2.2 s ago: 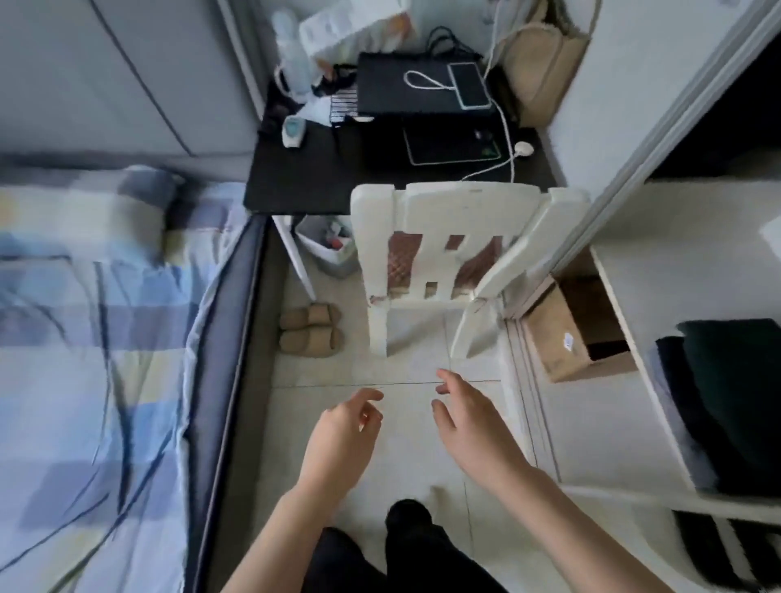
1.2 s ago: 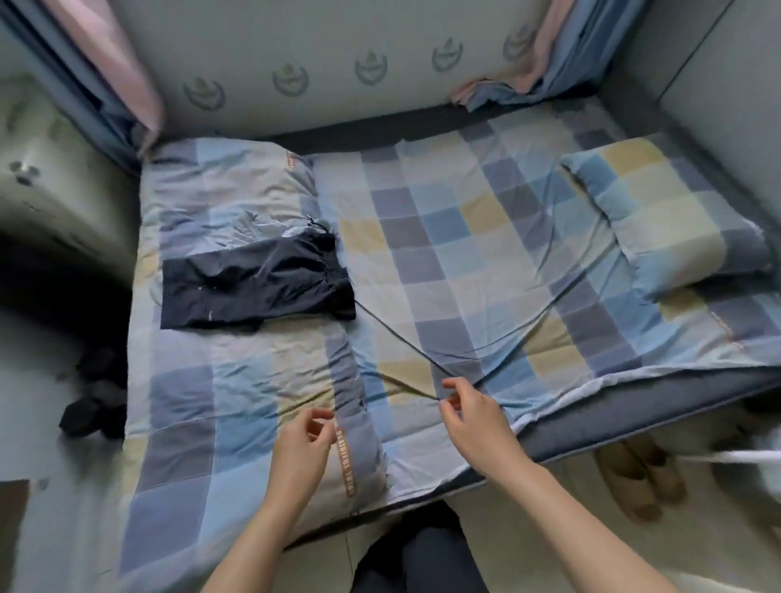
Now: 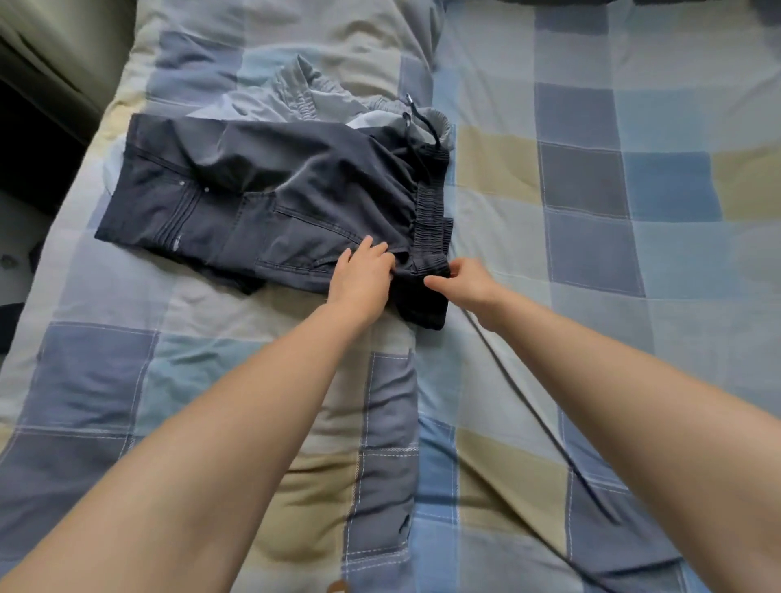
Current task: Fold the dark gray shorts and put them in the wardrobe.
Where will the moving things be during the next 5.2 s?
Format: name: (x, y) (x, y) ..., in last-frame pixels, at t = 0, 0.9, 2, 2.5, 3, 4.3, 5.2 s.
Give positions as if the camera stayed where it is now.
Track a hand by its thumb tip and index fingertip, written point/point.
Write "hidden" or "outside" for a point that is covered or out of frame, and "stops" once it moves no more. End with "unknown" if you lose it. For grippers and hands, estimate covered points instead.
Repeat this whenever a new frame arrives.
dark gray shorts: (281, 208) outside hidden hidden hidden hidden (689, 437)
left hand: (386, 268)/(388, 263) outside unknown
right hand: (429, 281)/(427, 280) outside unknown

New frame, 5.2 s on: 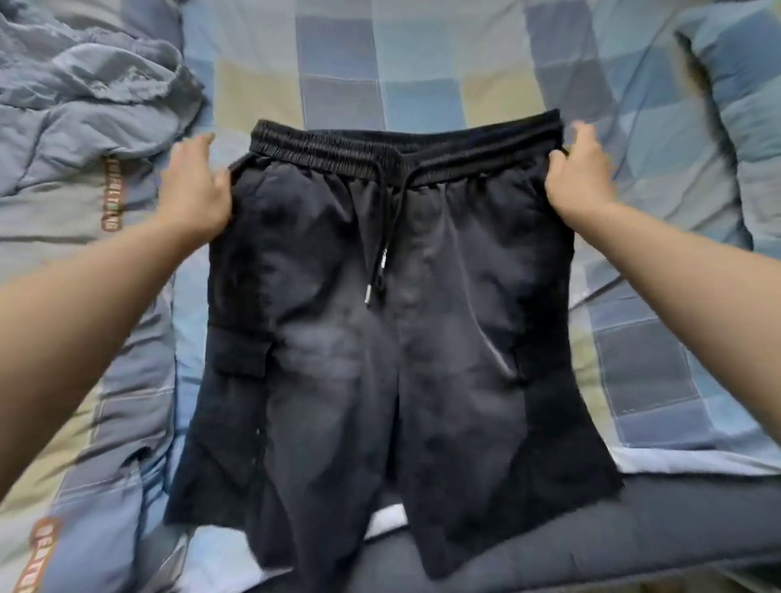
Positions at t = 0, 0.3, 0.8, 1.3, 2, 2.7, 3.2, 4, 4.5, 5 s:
dark gray shorts: (397, 330) (395, 333) (389, 333) (409, 340) (406, 338) (318, 353) (292, 356) (330, 345) (353, 353) (362, 368)
left hand: (221, 168)/(207, 141) (369, 368)/(373, 323) (359, 452)/(367, 422) (481, 419)/(459, 416) (529, 399)/(546, 401) (215, 459)/(210, 462) (173, 475)/(179, 458) (241, 475)/(251, 455) (276, 510)/(283, 502) (275, 526)/(291, 514)
right hand: (559, 149)/(576, 132) (520, 297)/(542, 288) (562, 398)/(568, 400) (592, 424)/(598, 402) (513, 229)/(508, 242) (297, 170)/(300, 191) (280, 205)/(271, 203) (423, 366)/(420, 363) (460, 379)/(471, 396) (468, 428)/(456, 408)

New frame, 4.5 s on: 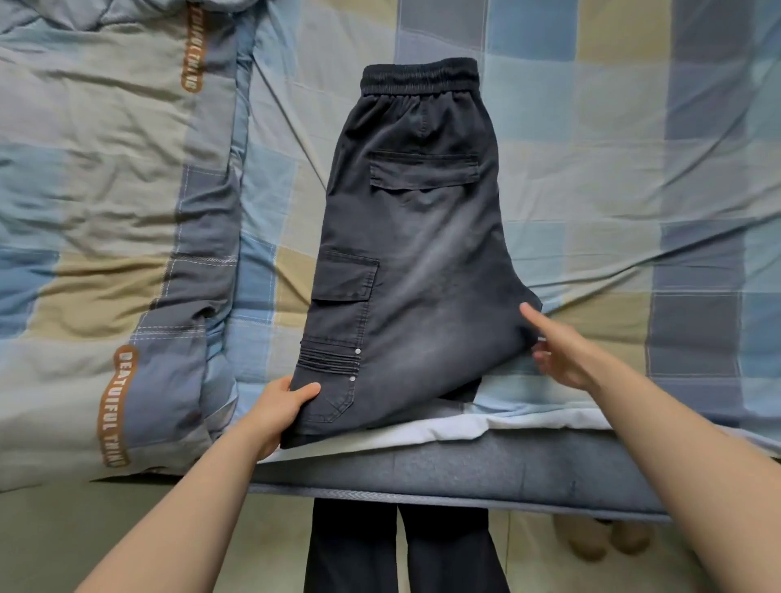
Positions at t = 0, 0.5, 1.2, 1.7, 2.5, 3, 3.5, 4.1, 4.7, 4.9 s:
dark gray shorts: (412, 263) (424, 275) (421, 273) (419, 271) (410, 269) (409, 275) (416, 302) (418, 314) (425, 358) (436, 368)
left hand: (319, 388)/(325, 384) (324, 397)/(335, 393) (440, 388)/(447, 354) (526, 353)/(496, 340) (311, 374)/(356, 358) (325, 375)/(370, 370) (342, 392)/(347, 391) (299, 375)/(351, 363) (341, 395)/(388, 384) (384, 388)/(393, 389)
right hand: (515, 307)/(518, 326) (521, 348)/(508, 331) (548, 304)/(552, 299) (488, 307)/(507, 307) (490, 354)/(454, 344) (498, 376)/(447, 371) (489, 358)/(486, 371) (525, 357)/(476, 351) (514, 378)/(464, 374) (521, 364)/(505, 367)

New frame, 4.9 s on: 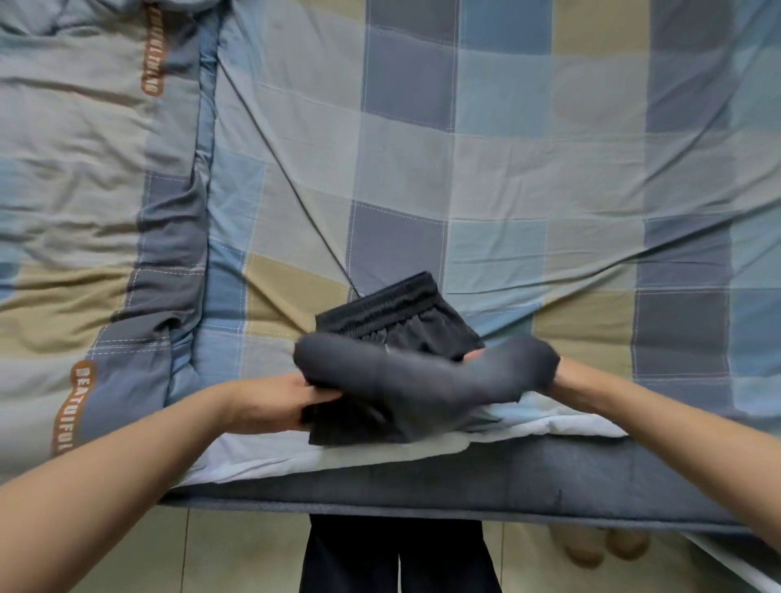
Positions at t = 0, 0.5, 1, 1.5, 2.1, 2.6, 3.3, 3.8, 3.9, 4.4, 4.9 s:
dark gray shorts: (409, 373) (397, 337) (395, 347) (465, 400) hidden hidden hidden hidden hidden hidden hidden
left hand: (351, 397)/(362, 397) (318, 405)/(326, 391) (324, 356)/(317, 360) (278, 369)/(243, 364) unknown
right hand: (499, 367)/(481, 370) (480, 294)/(477, 300) (464, 293)/(450, 307) (615, 312)/(606, 312) unknown

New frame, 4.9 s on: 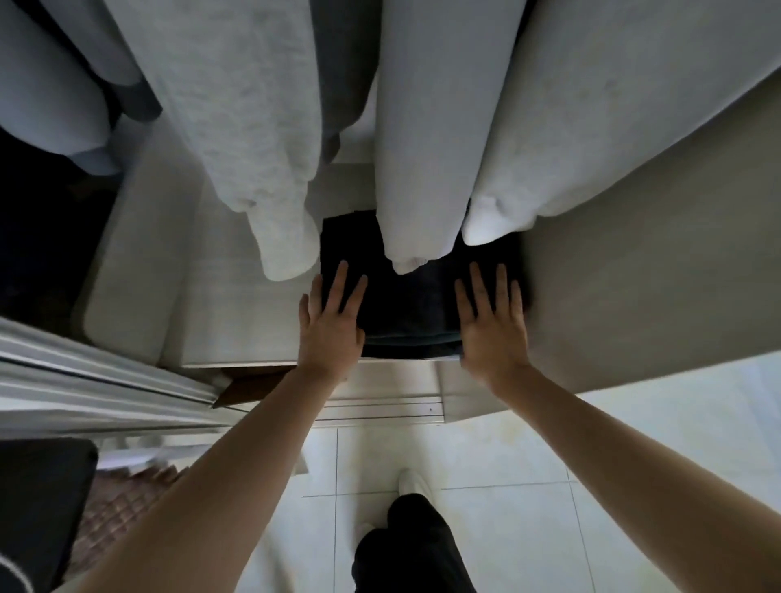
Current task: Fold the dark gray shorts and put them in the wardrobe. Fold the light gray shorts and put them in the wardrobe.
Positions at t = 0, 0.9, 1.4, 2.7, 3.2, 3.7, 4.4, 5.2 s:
left hand: (357, 329)/(360, 274) (350, 340)/(367, 293) (324, 409)/(336, 379) unknown
right hand: (467, 338)/(463, 278) (488, 342)/(478, 284) (467, 408)/(459, 350) unknown

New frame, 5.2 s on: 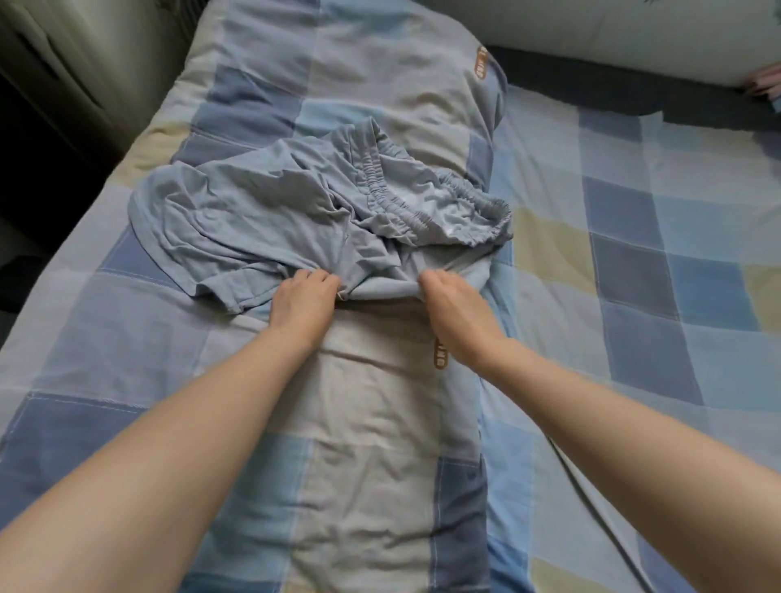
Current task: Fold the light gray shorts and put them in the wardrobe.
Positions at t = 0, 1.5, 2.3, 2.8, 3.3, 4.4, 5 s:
light gray shorts: (320, 220) (368, 549) hidden hidden hidden hidden hidden
left hand: (331, 285)/(328, 283) outside unknown
right hand: (435, 296)/(430, 298) outside unknown

